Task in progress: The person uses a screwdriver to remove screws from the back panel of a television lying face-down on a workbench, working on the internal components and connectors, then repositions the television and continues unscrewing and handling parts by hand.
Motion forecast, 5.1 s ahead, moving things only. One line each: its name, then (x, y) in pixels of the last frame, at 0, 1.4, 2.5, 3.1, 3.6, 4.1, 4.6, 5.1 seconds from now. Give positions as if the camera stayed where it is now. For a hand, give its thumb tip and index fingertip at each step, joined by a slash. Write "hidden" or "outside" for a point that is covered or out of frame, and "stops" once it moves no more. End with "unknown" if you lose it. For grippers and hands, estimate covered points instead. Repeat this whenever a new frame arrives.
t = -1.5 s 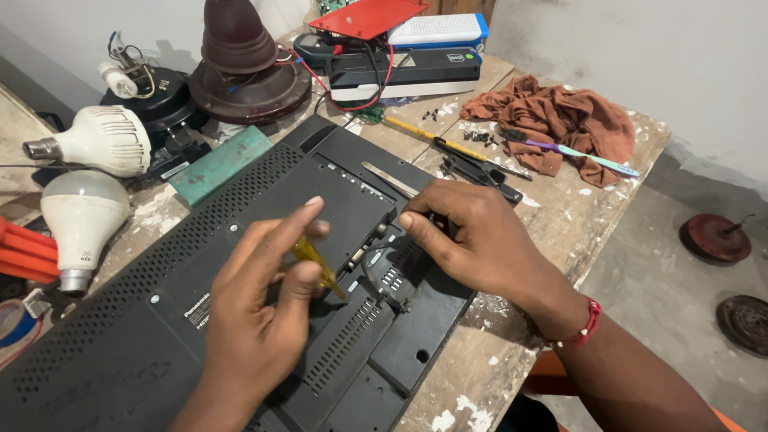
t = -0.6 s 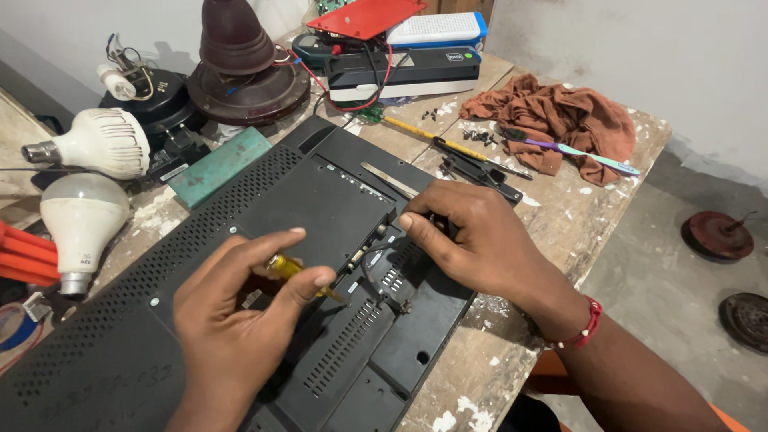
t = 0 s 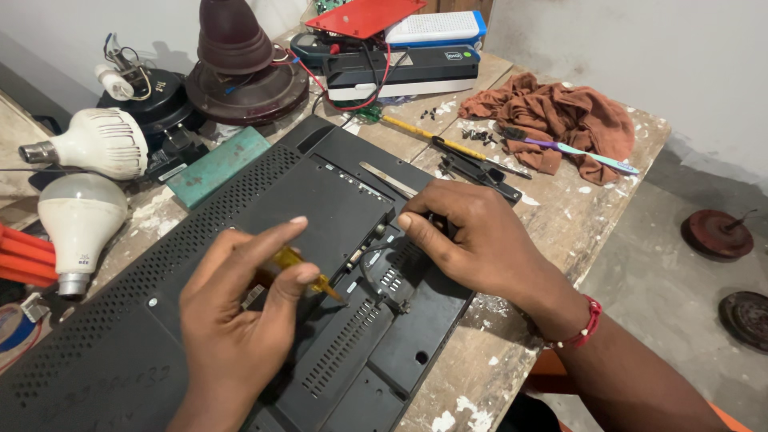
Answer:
small yellow-handled screwdriver: (307, 272) (308, 272) (305, 274) (297, 280) (287, 284) (278, 289) (269, 294) (210, 284)
tiny black screw: (348, 305) (348, 305) (349, 305) (351, 303) (342, 291) (334, 280) (327, 270) (272, 243)
left hand: (310, 263)/(298, 219) (306, 270)/(289, 204) (306, 271)/(288, 203) (308, 269)/(287, 225) (324, 305)/(326, 285) (336, 328)/(343, 309) (316, 282)/(316, 271) (256, 250)/(272, 249)
right hand: (404, 223)/(412, 220) (403, 223)/(412, 219) (404, 224)/(412, 220) (404, 223)/(412, 220) (405, 225)/(412, 222) (404, 227)/(411, 224) (406, 224)/(411, 222) (378, 236)/(369, 207)

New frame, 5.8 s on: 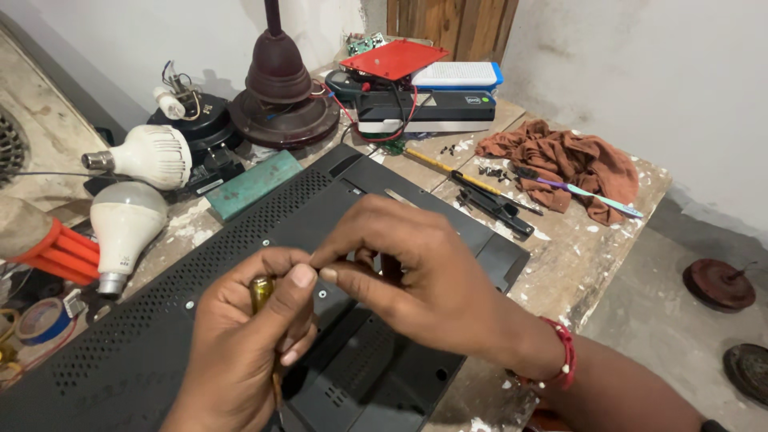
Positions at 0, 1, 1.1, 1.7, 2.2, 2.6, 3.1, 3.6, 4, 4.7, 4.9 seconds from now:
small yellow-handled screwdriver: (264, 300) (351, 183) (362, 175) (364, 177) (332, 165) (379, 164) (452, 162) (546, 122) (520, 121) (504, 126) (504, 121)
left hand: (301, 269)/(315, 271) (382, 183)/(366, 178) (395, 166)/(375, 162) (393, 168)/(376, 169) (364, 159)/(358, 171) (341, 164)/(344, 173) (432, 112)/(436, 119) (443, 129)/(400, 107) (364, 111)/(323, 107) (230, 201)/(182, 191) (216, 218)/(172, 208)
right hand: (334, 274)/(322, 259) (466, 160)/(464, 157) (458, 163)/(456, 159) (470, 151)/(470, 138) (466, 139)/(469, 125) (493, 112)/(494, 101) (498, 177)/(488, 192) (571, 134)/(562, 139) (547, 129)/(543, 127) (537, 133)/(537, 133) (552, 107)/(556, 110)

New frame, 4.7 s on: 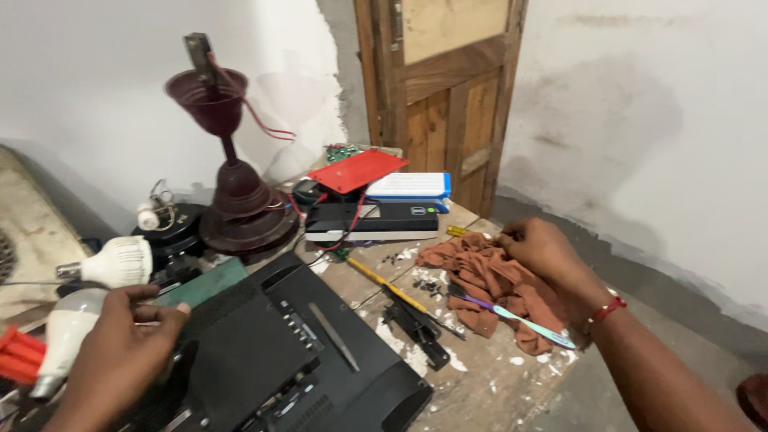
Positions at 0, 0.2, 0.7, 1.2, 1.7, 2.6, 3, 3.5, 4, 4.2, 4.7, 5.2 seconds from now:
black flat-screen television: (234, 378) (234, 378) (234, 378) (234, 378) (234, 378) (196, 419) outside (214, 430) (222, 431) stops
metal tweezers: (334, 336) (334, 336) (321, 323) (398, 285) (459, 253) (457, 262) stops
left hand: (182, 310)/(148, 298) (163, 328)/(132, 315) (233, 335)/(219, 326) (295, 320)/(284, 305) (294, 308)/(278, 295) (104, 384)/(67, 383) outside outside outside outside outside outside
right hand: (500, 240)/(505, 238) (506, 218)/(514, 219) (342, 342)/(357, 334) (395, 298)/(402, 295) (479, 259)/(479, 247) (298, 330)/(314, 304) (281, 320)/(304, 307) (293, 311)/(314, 303) (302, 307)/(317, 296) (300, 309)/(316, 296) (320, 286)/(331, 276) (333, 290)/(344, 277)

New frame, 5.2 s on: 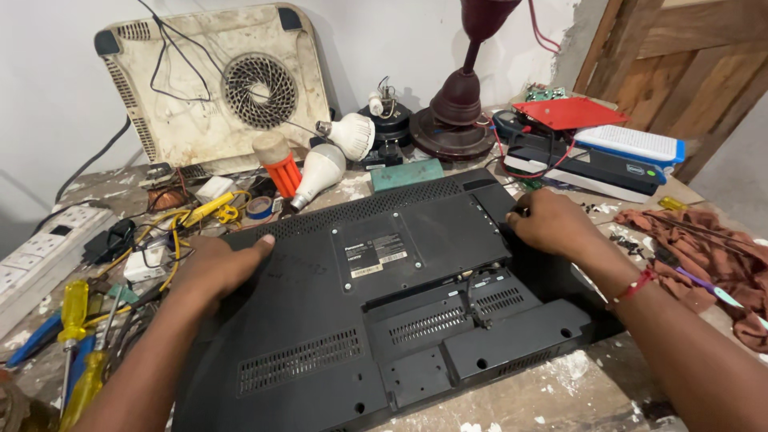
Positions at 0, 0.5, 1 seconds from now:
left hand: (269, 240)/(196, 250) (304, 225)/(247, 222) (408, 296)/(396, 293)
right hand: (510, 219)/(519, 213) (512, 225)/(520, 211) (539, 352)/(525, 307)

